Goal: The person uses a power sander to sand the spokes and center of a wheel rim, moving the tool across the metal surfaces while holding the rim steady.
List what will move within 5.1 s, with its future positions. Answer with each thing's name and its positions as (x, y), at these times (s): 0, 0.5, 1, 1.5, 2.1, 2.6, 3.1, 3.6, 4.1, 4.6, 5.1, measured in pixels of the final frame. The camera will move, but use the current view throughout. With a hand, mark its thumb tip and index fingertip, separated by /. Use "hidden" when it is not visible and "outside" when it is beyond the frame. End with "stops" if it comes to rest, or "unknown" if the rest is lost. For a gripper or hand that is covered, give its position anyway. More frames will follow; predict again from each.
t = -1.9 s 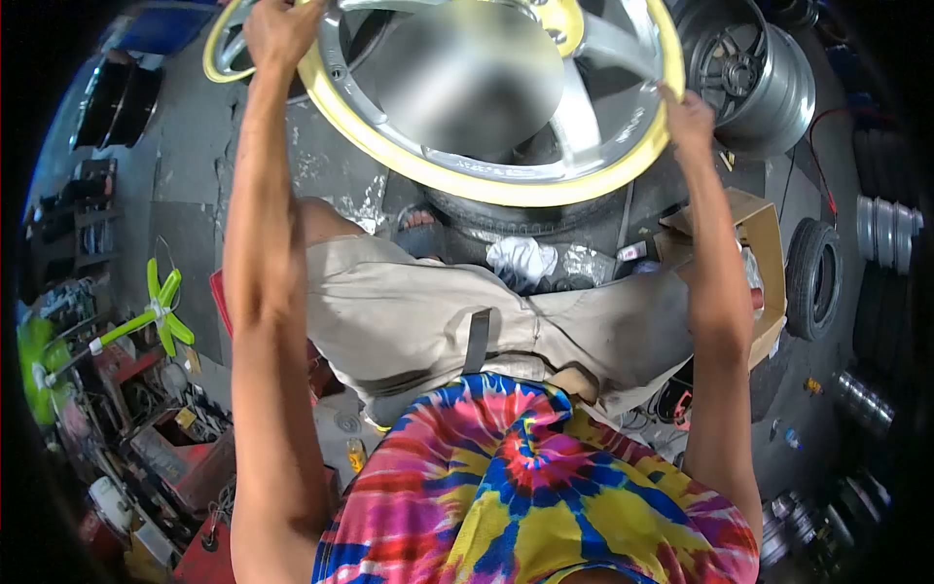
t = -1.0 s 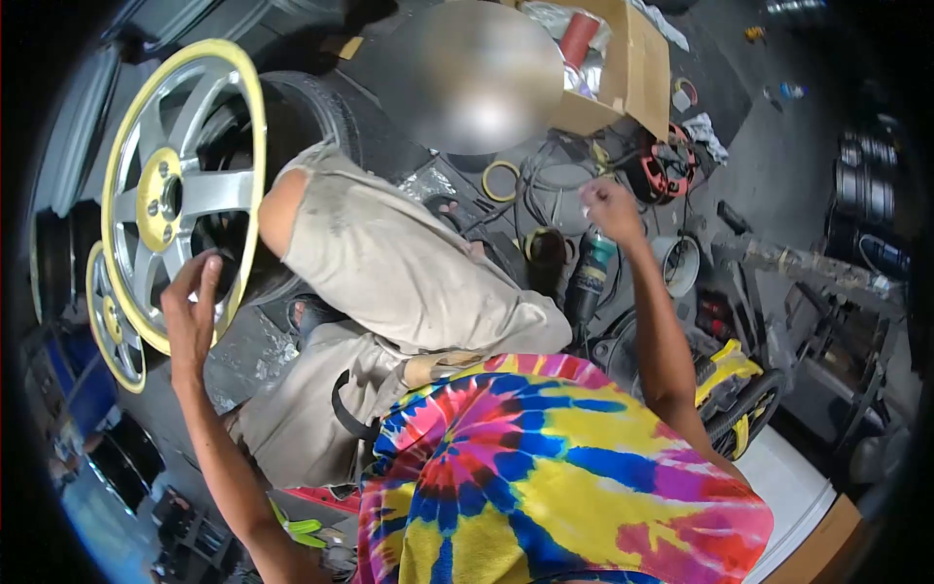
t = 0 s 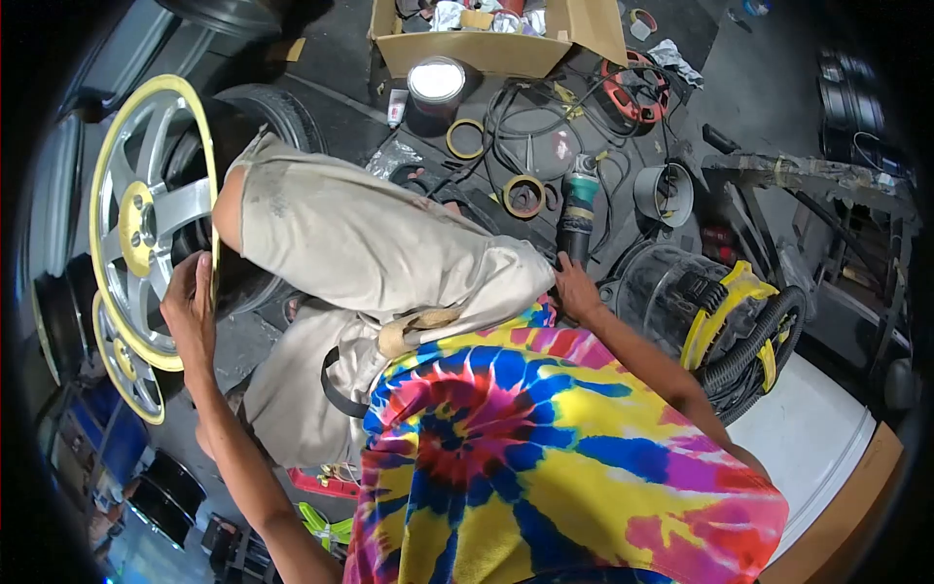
green and grey power sander: hidden (556, 219) (530, 184) (512, 113) hidden (57, 245) (134, 254) (131, 247) (125, 228) (98, 228) (107, 276)
silver wheel rim with yellow edge: (152, 223) (153, 224) (153, 223) (159, 226) (159, 226) (159, 226) (159, 226) (159, 226) (159, 226) (177, 206) (180, 200)
left hand: (201, 257)/(198, 257) (206, 250)/(204, 249) (213, 262)/(209, 264) (197, 291)/(182, 282) (89, 336)/(90, 319) (78, 331)/(83, 310) (107, 255)/(115, 233) (117, 257)/(121, 232) (100, 285)/(102, 275) (112, 326)/(124, 325) (118, 324)/(131, 320)
right hand: (552, 292)/(546, 264) (584, 176)/(585, 187) (527, 133)/(540, 148) (533, 261)/(524, 219) unknown

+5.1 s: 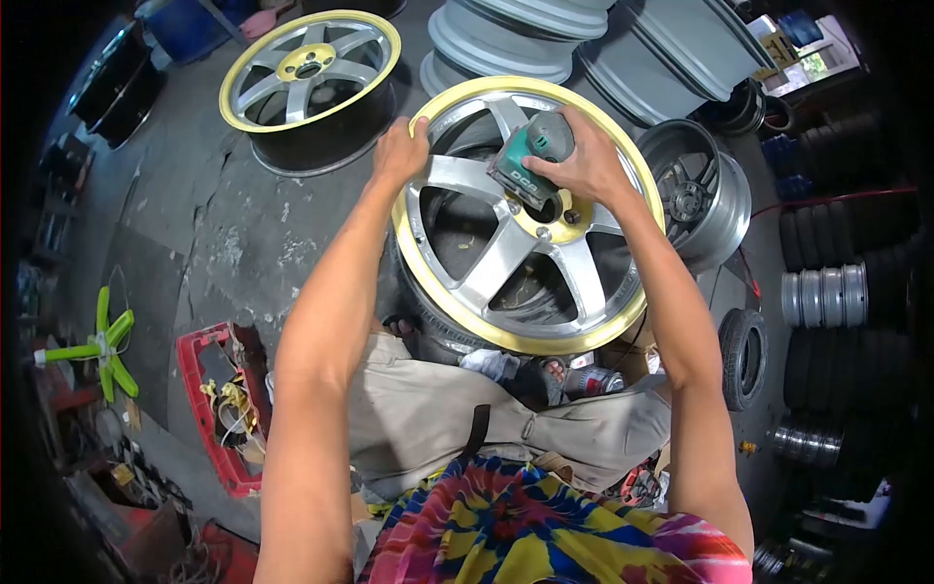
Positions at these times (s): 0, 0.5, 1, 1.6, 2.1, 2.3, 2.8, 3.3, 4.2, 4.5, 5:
green and grey power sander: (531, 158) (509, 154) (614, 167) (612, 200) (624, 198) (625, 213) (621, 198) (612, 180) (586, 243) (585, 240) (609, 238)
left hand: (424, 117)/(410, 126) (419, 124)/(410, 133) (420, 125)/(410, 128) (422, 123)/(409, 129) (425, 127)/(411, 128) (421, 125)/(407, 125) (420, 123)/(406, 125) (422, 122)/(408, 124) (422, 122)/(406, 119) (421, 122)/(405, 121) (421, 116)/(401, 106)
right hand: (531, 162)/(558, 113) (511, 162)/(526, 105) (613, 171)/(628, 131) (614, 204)/(631, 155) (626, 210)/(640, 159) (623, 222)/(633, 169) (622, 203)/(635, 152) (614, 190)/(628, 137) (587, 249)/(623, 202) (585, 242)/(623, 197) (609, 245)/(632, 196)

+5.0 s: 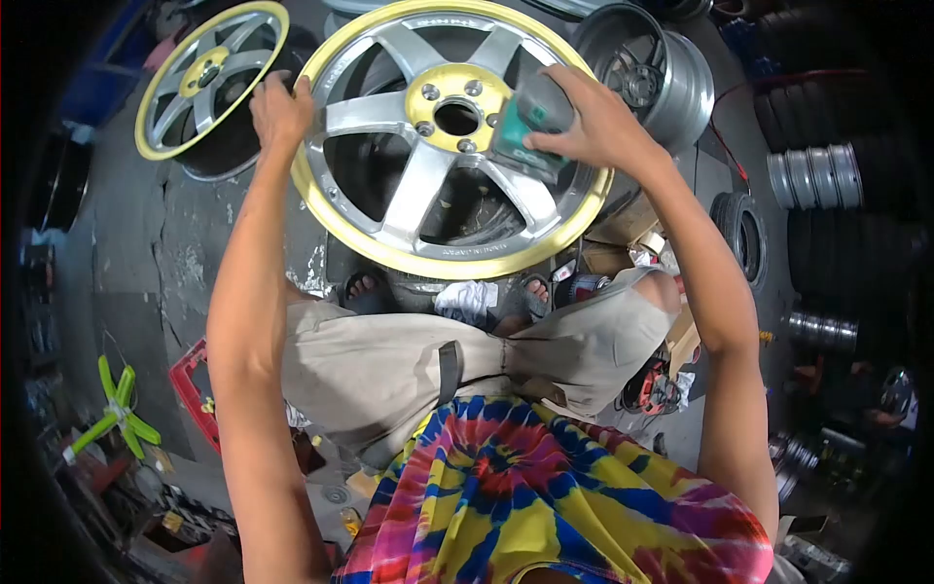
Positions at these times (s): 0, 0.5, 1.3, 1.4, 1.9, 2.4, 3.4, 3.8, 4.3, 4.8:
green and grey power sander: (531, 128) (568, 178) (502, 149) (484, 147) (421, 185) (391, 157) (422, 129) (361, 78) (321, 88) (389, 88)
left hand: (306, 75)/(287, 74) (578, 209)/(573, 111) (544, 126)/(536, 66) (527, 141)/(517, 86) (447, 185)/(440, 114) (418, 159)/(410, 95) (282, 79)/(308, 95) (275, 80)/(307, 101) (258, 84)/(299, 93) (281, 88)/(294, 108)
right hand: (533, 137)/(546, 76) (567, 201)/(553, 133) (508, 150)/(507, 77) (486, 148)/(493, 78) (432, 195)/(409, 118) (408, 178)/(387, 108) (425, 137)/(435, 67) (358, 88)/(365, 23) (322, 102)/(307, 44) (393, 102)/(371, 39)

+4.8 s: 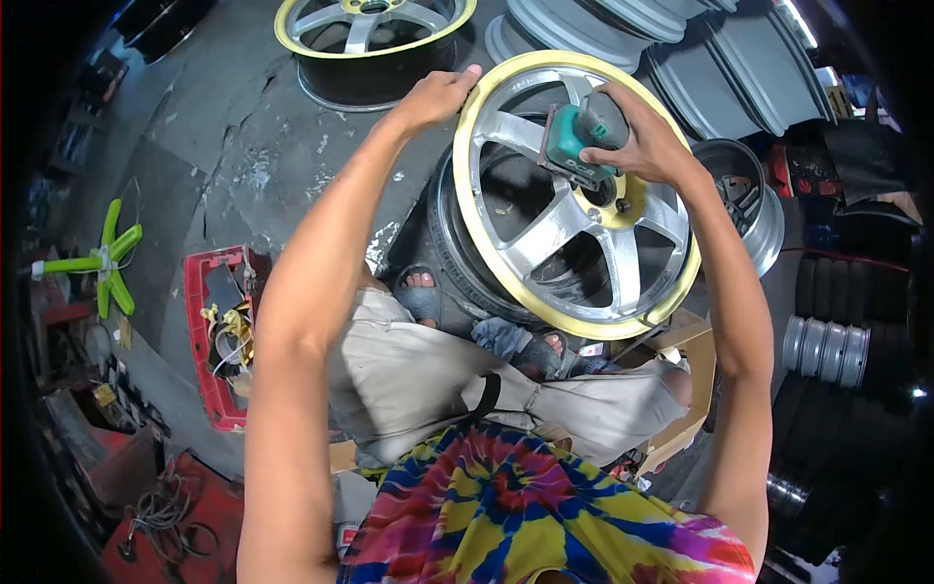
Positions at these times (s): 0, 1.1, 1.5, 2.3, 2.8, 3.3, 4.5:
green and grey power sander: (584, 140) (594, 152) (599, 143) (538, 100) (589, 159) (615, 222) (628, 218)
left hand: (478, 70)/(467, 92) (497, 53)/(478, 63) (521, 57)/(497, 56) (576, 91)/(549, 52) (617, 164)/(586, 116) (645, 222)/(634, 174) (562, 135)/(540, 115)
right hand: (582, 155)/(591, 90) (598, 169)/(609, 105) (598, 169)/(611, 108) (540, 114)/(563, 60) (588, 181)/(605, 116) (611, 232)/(651, 193) (624, 219)/(671, 195)

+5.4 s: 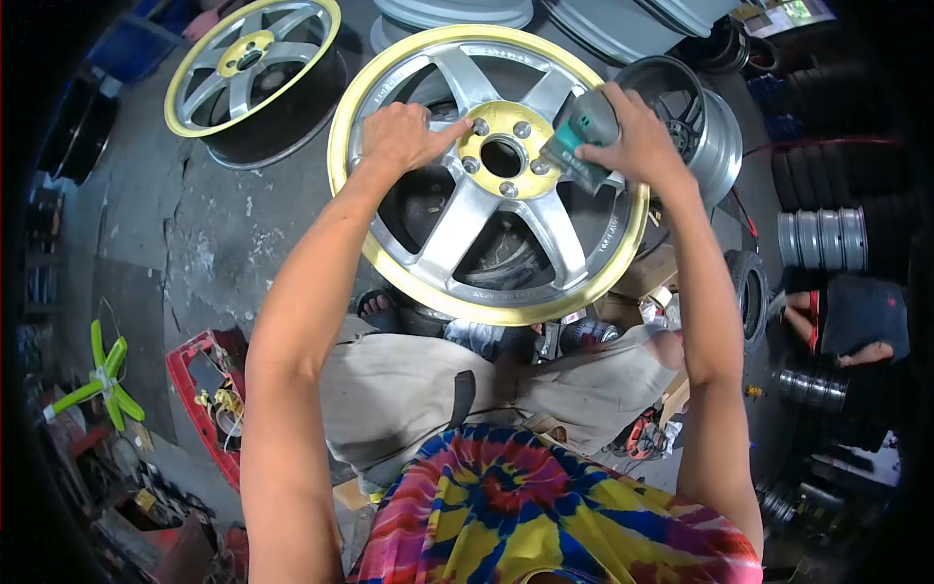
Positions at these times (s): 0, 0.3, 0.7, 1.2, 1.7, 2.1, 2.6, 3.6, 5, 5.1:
green and grey power sander: (582, 140) (535, 78) (558, 95) (549, 82) (536, 90) (548, 95) (584, 128) (591, 132) (497, 183) (518, 192)
left hand: (473, 131)/(416, 132) (462, 114)/(420, 123) (452, 105)/(415, 129) (448, 106)/(418, 130) (447, 108)/(417, 132) (450, 108)/(418, 127) (462, 117)/(417, 118) (464, 118)/(418, 116) (560, 137)/(541, 119) (581, 159)/(565, 128)
right hand: (587, 150)/(604, 90) (544, 91)/(538, 33) (571, 110)/(559, 52) (555, 90)/(557, 34) (529, 90)/(568, 54) (551, 102)/(571, 48) (593, 144)/(589, 78) (601, 151)/(600, 88) (500, 188)/(522, 117) (519, 198)/(545, 126)

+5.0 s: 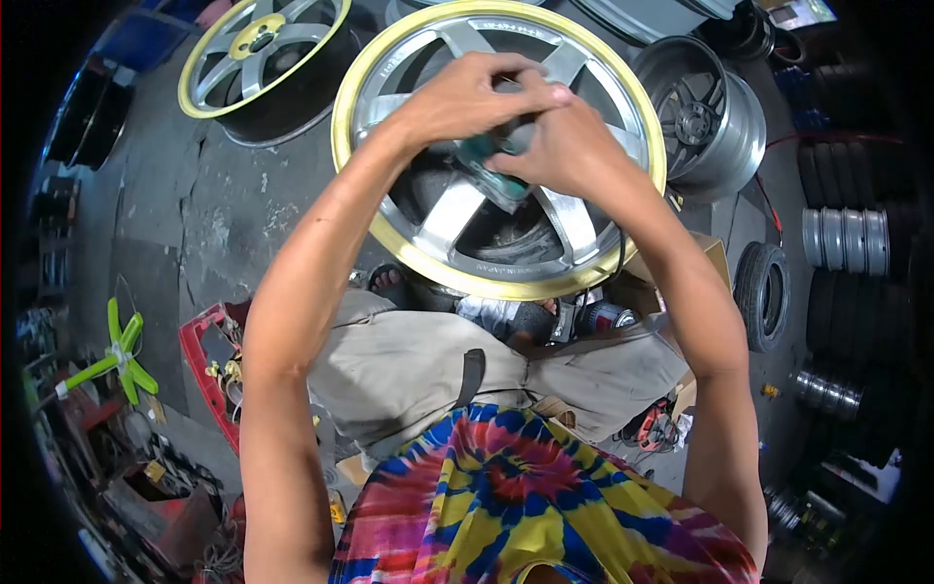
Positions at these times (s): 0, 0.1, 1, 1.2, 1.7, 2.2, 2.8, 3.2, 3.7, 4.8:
green and grey power sander: (498, 150) (519, 160) (452, 70) (438, 96) (501, 189) (499, 185) (536, 161) (491, 193) (513, 198) (477, 209)
silver wheel rim with yellow edge: (501, 143) (501, 143) (501, 143) (501, 143) (501, 143) (501, 143) (501, 143) (501, 143) (517, 138) (526, 132)
left hand: (560, 102)/(544, 86) (582, 124)/(570, 96) outside (479, 16)/(454, 29) (564, 125)/(512, 136) (557, 145)/(537, 124) (582, 183)/(548, 96) (465, 64)/(446, 61) (378, 70)/(359, 78) (380, 69)/(368, 72)
right hand: (501, 156)/(524, 84) (521, 167)/(548, 93) (450, 56)/(469, 24) (454, 94)/(458, 45) (499, 223)/(522, 133) (481, 215)/(510, 147) (506, 181)/(561, 107) (463, 222)/(498, 149) (478, 220)/(518, 155) (444, 231)/(476, 164)

